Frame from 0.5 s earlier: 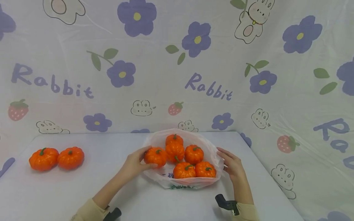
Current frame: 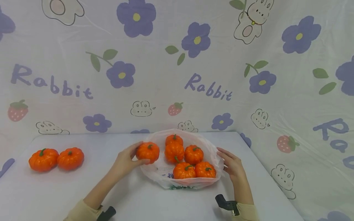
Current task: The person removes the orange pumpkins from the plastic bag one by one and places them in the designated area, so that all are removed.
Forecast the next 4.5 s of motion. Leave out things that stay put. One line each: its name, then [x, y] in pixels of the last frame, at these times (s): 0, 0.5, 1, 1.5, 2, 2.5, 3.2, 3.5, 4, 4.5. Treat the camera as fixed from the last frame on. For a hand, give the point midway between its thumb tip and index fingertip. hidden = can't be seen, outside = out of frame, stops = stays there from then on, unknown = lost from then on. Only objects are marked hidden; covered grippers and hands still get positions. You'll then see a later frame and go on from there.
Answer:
small orange pumpkin: [147, 152] [137, 149] [126, 147] [116, 147] [107, 148] [101, 151] [98, 154] [97, 154] stops
left hand: [152, 147] [142, 144] [133, 142] [124, 142] [117, 144] [110, 146] [106, 148] [106, 148] [105, 147] [109, 140]

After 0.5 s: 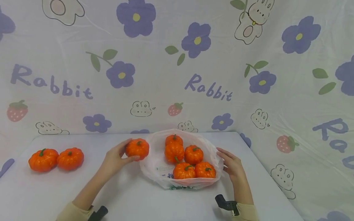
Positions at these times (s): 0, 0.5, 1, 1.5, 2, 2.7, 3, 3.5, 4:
small orange pumpkin: [137, 149] [126, 148] [116, 147] [107, 148] [101, 151] [98, 154] [97, 154] stops
left hand: [142, 144] [133, 143] [124, 142] [116, 144] [110, 146] [106, 148] [106, 148] [105, 147] [109, 141]

